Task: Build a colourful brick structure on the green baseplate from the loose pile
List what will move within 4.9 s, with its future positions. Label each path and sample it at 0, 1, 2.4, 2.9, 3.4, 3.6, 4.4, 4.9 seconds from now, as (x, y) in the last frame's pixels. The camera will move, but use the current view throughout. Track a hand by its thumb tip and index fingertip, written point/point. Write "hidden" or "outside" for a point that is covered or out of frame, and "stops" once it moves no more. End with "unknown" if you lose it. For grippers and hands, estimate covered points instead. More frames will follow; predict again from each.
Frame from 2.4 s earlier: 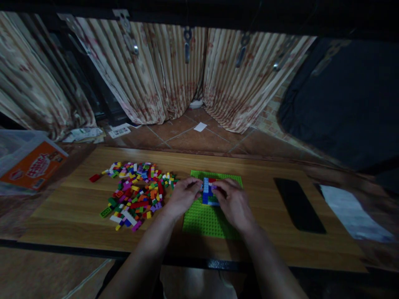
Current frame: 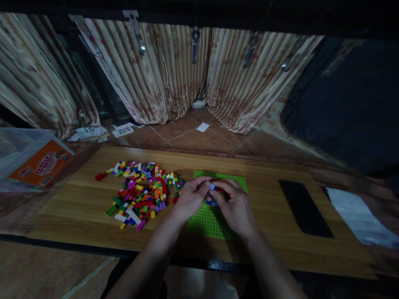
left hand: (213, 182)/(215, 181) (209, 187)/(212, 183) (208, 188)/(211, 183) (209, 188)/(212, 184) (207, 184)/(210, 181) (213, 186)/(215, 180) (175, 167)/(179, 165) (183, 172)/(188, 169)
right hand: (212, 190)/(210, 185) (221, 191)/(220, 185) (221, 183)/(223, 178) (220, 184)/(219, 179) (234, 175)/(227, 177) (234, 175)/(227, 177) (191, 201)/(186, 197) unknown

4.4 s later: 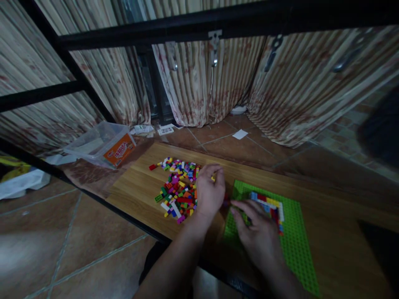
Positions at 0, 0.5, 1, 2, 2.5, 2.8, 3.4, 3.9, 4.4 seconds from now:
small red brick: hidden hidden (261, 196) (295, 204) (275, 210) (274, 209) (277, 212) (275, 211) (273, 210)
left hand: (222, 171)/(225, 170) (228, 177)/(234, 176) (243, 183)/(246, 179) (260, 199)/(263, 191) (255, 201)/(258, 194) (257, 202)/(261, 195) (271, 218)/(277, 210) (268, 218)/(276, 211) (252, 200)/(260, 190)

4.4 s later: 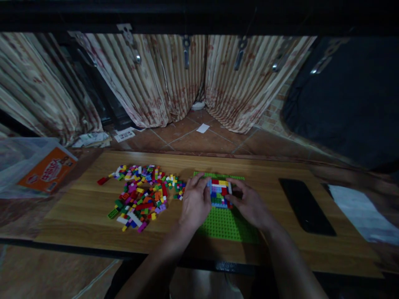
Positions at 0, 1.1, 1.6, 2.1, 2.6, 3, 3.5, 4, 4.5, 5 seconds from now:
small light blue brick: hidden hidden hidden hidden (180, 181) (193, 189) (192, 184) (193, 183) (190, 180) (195, 184)
small dark blue brick: hidden hidden hidden hidden (183, 182) (195, 187) (196, 183) (197, 182) (194, 180) (198, 183)
small pink brick: hidden hidden hidden hidden (185, 180) (199, 187) (199, 185) (200, 184) (200, 182) hidden
left hand: (206, 188)/(211, 178) (182, 191)/(187, 191) (164, 184)/(172, 180) (148, 180)/(147, 177) (182, 185)/(184, 180) (196, 187)/(198, 186) (201, 188)/(200, 188) (202, 186)/(203, 189) (199, 186)/(201, 183) (202, 191)/(203, 182)
right hand: (227, 195)/(225, 180) (227, 195)/(225, 182) (227, 194)/(225, 184) (227, 194)/(225, 185) (223, 187)/(220, 180) (199, 192)/(194, 186) (197, 184)/(197, 185) (200, 183)/(198, 183) (202, 180)/(199, 182) (198, 180)/(198, 186)

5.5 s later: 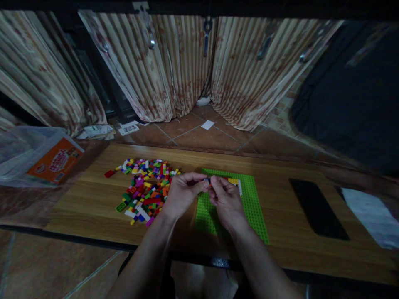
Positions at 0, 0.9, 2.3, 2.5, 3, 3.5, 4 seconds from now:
small light blue brick: (206, 179) (167, 162) hidden hidden hidden hidden hidden
small dark blue brick: (209, 179) (192, 185) hidden hidden hidden hidden hidden
left hand: (213, 184)/(209, 180) (174, 163)/(169, 160) (172, 173)/(173, 170) (164, 177)/(167, 172) (159, 186)/(168, 178) (159, 183)/(168, 176) (160, 180)/(168, 174)
right hand: (211, 177)/(208, 186) (186, 186)/(186, 180) (186, 188)/(179, 182) (179, 194)/(171, 191) (177, 194)/(170, 183) (182, 204)/(173, 196) (176, 202)/(171, 188)

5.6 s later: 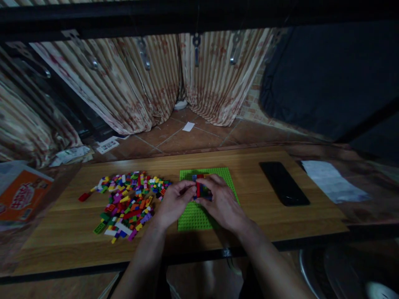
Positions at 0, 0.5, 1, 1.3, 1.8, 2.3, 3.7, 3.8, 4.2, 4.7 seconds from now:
long red brick: (198, 190) (194, 190) (191, 186) (189, 185) (184, 179) (199, 176) (198, 190) stops
left hand: (198, 189)/(200, 187) (198, 186)/(200, 184) (196, 185)/(198, 181) (193, 184)/(195, 180) (189, 183)/(192, 177) (187, 179)/(189, 177) (194, 191)/(196, 187) (194, 190)/(197, 186) (195, 190)/(197, 185) (194, 191)/(195, 183)
right hand: (199, 199)/(194, 182) (193, 198)/(189, 183) (191, 196)/(186, 180) (189, 195)/(184, 178) (190, 192)/(182, 175) (207, 179)/(199, 171) (207, 190)/(198, 184) (207, 190)/(197, 184) (205, 190)/(199, 190) (204, 189)/(201, 192)

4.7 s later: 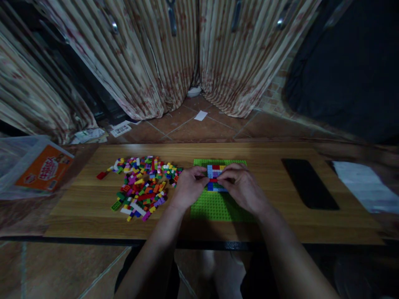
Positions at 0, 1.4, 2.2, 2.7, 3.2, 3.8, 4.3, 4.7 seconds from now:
left hand: (208, 180)/(211, 173) (207, 179)/(210, 176) (211, 180)/(211, 177) (210, 178)/(211, 176) (184, 158)/(185, 158) (153, 153)/(155, 154) (145, 153)/(148, 153) (124, 155)/(128, 154)
right hand: (220, 180)/(216, 182) (220, 181)/(217, 184) (220, 180)/(217, 184) (222, 177)/(219, 179) (225, 167)/(222, 169) (187, 186)/(183, 183) (176, 184)/(173, 178) (166, 192)/(162, 188)

